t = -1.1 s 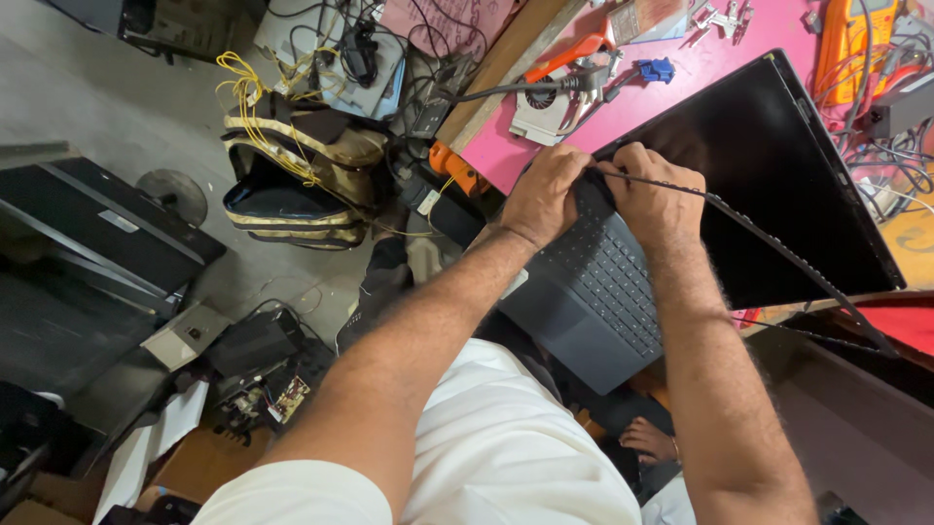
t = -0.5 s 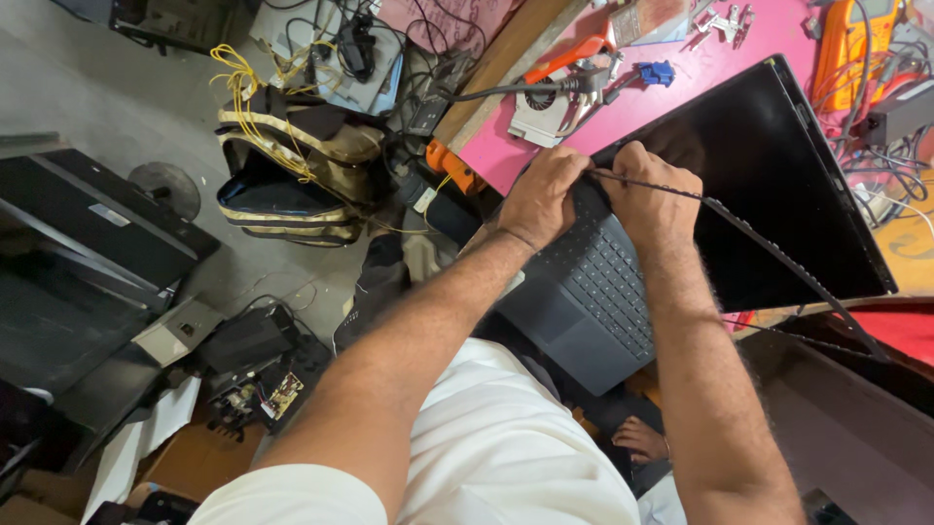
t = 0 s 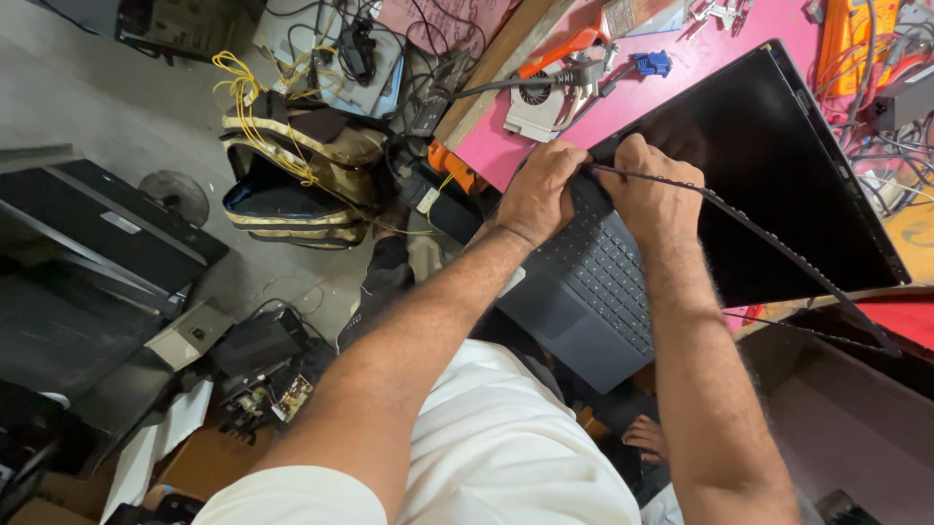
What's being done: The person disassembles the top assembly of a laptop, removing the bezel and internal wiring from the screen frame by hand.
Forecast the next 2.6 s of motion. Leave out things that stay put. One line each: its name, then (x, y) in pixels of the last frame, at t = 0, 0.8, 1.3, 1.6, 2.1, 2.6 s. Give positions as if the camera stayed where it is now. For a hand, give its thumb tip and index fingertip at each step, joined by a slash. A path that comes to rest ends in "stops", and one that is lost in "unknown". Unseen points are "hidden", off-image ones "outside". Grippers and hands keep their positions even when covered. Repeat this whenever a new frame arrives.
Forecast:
thin black laptop screen bezel: (741, 219) (747, 221) (739, 231) (740, 243) (740, 238) (740, 236)
left hand: (561, 181)/(586, 155) (564, 173)/(584, 155) (562, 174)/(583, 158) (562, 175)/(579, 160) (566, 174)/(575, 161) (566, 170)/(563, 160)
right hand: (594, 168)/(626, 165) (593, 174)/(592, 164) (623, 171)/(624, 169) (607, 200)/(612, 188) (581, 200)/(593, 179) (619, 229)/(630, 217)

